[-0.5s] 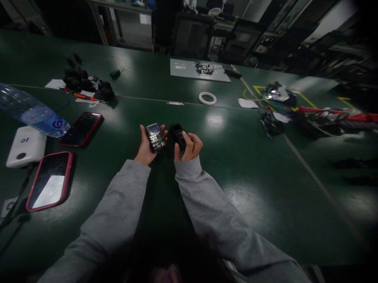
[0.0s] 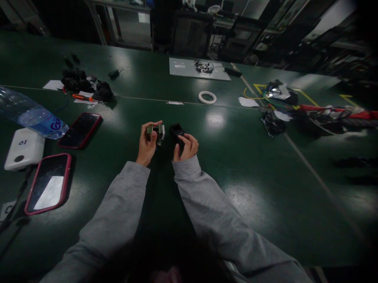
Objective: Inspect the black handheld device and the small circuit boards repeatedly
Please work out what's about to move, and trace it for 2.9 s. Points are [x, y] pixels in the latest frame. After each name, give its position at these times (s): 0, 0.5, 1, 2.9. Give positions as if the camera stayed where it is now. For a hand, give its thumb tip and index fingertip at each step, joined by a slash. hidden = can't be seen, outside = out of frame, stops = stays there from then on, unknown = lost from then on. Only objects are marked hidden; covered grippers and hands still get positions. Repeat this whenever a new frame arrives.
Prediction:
small green circuit board with screen: [155, 134] [142, 136] stops
black handheld device casing: [178, 135] [176, 136] [166, 140] [292, 151]
left hand: [154, 131]/[156, 126] [133, 129]/[145, 124] [135, 127]/[148, 125] [131, 125]/[147, 125]
right hand: [177, 146]/[180, 136] [177, 141]/[181, 134] [181, 137]/[173, 135] [259, 147]/[291, 144]

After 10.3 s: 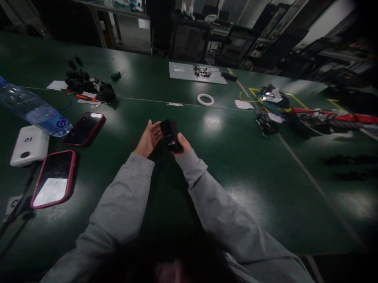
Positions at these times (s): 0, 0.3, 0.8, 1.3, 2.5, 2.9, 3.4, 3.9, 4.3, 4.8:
black handheld device casing: [171, 136] [178, 132] [172, 132] [172, 134] stops
left hand: [151, 121]/[160, 123] [174, 137]/[173, 133] [169, 136]/[166, 131] [171, 139]/[166, 134] [170, 139]/[165, 134] [167, 136]/[163, 136] [167, 137]/[163, 135] [168, 138]/[164, 134] [169, 138]/[164, 135] [171, 141]/[163, 137]
right hand: [176, 135]/[169, 131] [183, 132]/[175, 132] [181, 130]/[173, 130] [178, 133]/[178, 132] [178, 133]/[182, 137] [176, 134]/[181, 137] [176, 134]/[182, 137] [175, 134]/[181, 137] [174, 135]/[181, 137] [177, 134]/[182, 137]

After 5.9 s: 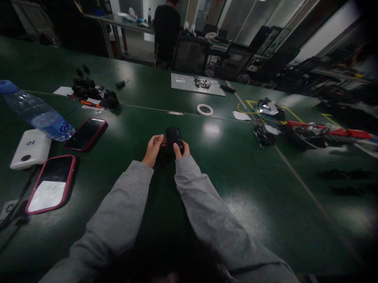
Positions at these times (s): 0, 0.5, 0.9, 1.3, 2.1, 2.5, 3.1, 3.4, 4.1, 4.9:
black handheld device casing: [174, 141] [165, 144] [191, 137] [185, 142] [186, 141] [186, 141] [186, 141] [182, 142] [170, 145] [172, 145]
small green circuit board with screen: hidden hidden [157, 142] [158, 142] [170, 138] [174, 143] [163, 141] [151, 141] [154, 143] [157, 142]
left hand: [163, 135]/[164, 137] [152, 135]/[170, 139] [148, 131]/[162, 135] [149, 131]/[161, 135] [149, 127]/[167, 132] [160, 138]/[170, 135] [153, 130]/[164, 133] [141, 129]/[155, 132] [145, 130]/[159, 133] [145, 130]/[161, 128]
right hand: [174, 144]/[179, 141] [162, 151]/[170, 141] [185, 144]/[198, 133] [183, 143]/[193, 134] [166, 148]/[177, 138] [166, 149]/[173, 141] [163, 152]/[169, 141] [176, 147]/[180, 139] [175, 144]/[174, 145] unknown

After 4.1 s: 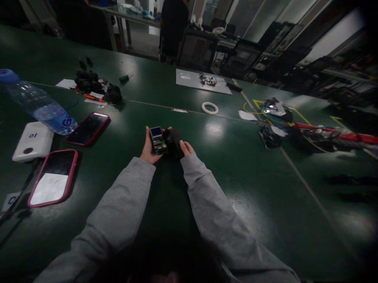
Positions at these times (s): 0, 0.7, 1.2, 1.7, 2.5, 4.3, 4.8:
left hand: [149, 126]/[163, 130] [149, 127]/[166, 124] [150, 127]/[169, 124] [148, 126]/[168, 124] [148, 128]/[165, 126] [145, 128]/[160, 126] [144, 127]/[159, 125]

